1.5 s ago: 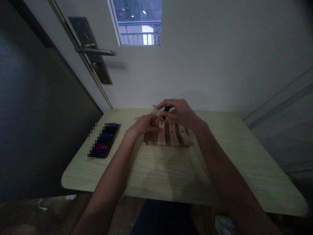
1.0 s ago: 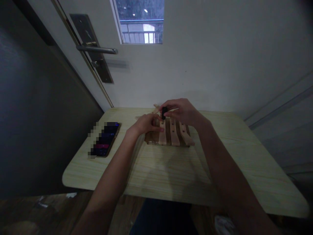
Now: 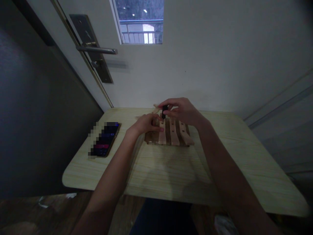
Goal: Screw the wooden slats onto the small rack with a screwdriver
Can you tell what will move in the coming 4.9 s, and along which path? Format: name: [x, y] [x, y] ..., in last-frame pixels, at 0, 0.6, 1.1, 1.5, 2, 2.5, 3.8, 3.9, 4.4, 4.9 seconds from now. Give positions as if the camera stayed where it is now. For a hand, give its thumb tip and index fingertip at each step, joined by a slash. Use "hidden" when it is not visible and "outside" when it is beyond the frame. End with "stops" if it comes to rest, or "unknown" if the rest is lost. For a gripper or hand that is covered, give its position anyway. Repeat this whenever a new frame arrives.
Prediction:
right hand: [164, 113]/[159, 109] [159, 112]/[168, 109] [164, 114]/[159, 111] [160, 115]/[159, 110] [160, 112]/[160, 107] [158, 112]/[169, 109] [161, 113]/[170, 110] [162, 112]/[170, 110] [162, 110]/[159, 110] [158, 114]/[160, 109]

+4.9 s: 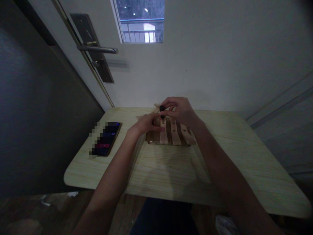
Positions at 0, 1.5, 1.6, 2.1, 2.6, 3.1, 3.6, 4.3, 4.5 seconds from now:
stubby black screwdriver: [162, 112] [163, 111] [164, 110] [165, 112] [168, 109] [165, 110] [164, 111] [168, 108] [165, 109]
right hand: [159, 113]/[161, 109] [159, 111]/[162, 108] [158, 110]/[162, 106] [163, 108]/[158, 108] [159, 108]/[164, 108] [161, 111]/[163, 108] [162, 107]/[158, 107] [161, 106]/[162, 107] [166, 106]/[158, 105]

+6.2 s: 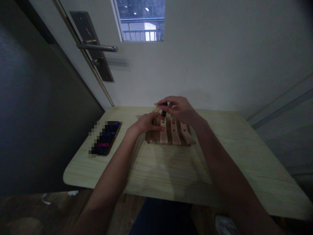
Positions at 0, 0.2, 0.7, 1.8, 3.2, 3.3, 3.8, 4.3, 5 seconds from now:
right hand: [160, 108]/[158, 106] [162, 109]/[157, 106] [157, 109]/[160, 108] [162, 107]/[162, 106] [161, 108]/[169, 108] [161, 106]/[168, 107] [163, 108]/[161, 106] [160, 109]/[160, 109] [159, 108]/[162, 105]

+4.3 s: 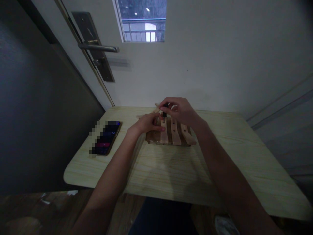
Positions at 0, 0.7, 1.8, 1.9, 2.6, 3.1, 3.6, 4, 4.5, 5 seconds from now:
right hand: [161, 109]/[161, 109] [159, 108]/[163, 105] [161, 113]/[163, 108] [159, 113]/[167, 108] [158, 111]/[168, 107] [163, 112]/[160, 109] [162, 112]/[162, 108] [163, 111]/[162, 107] [164, 110]/[162, 107] [160, 111]/[167, 108]

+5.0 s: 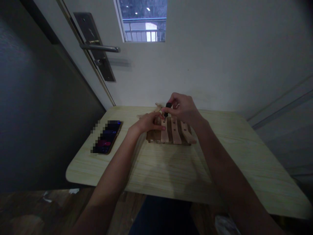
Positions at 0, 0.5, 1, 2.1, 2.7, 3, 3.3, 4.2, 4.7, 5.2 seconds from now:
right hand: [161, 110]/[168, 107] [166, 107]/[160, 104] [162, 106]/[161, 106] [165, 107]/[159, 104] [162, 109]/[160, 106] [165, 109]/[163, 106] [160, 108]/[167, 106] [159, 109]/[167, 108] [163, 104]/[167, 103] [166, 110]/[166, 107]

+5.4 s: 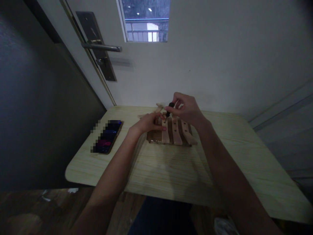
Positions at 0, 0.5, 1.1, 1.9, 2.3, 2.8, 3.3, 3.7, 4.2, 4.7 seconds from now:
right hand: [165, 108]/[173, 107] [169, 109]/[167, 108] [166, 109]/[165, 106] [167, 110]/[163, 109] [162, 110]/[170, 108] [169, 108]/[164, 105] [165, 108]/[163, 103] [172, 109]/[167, 108] [160, 112]/[166, 108] [166, 106]/[161, 103]

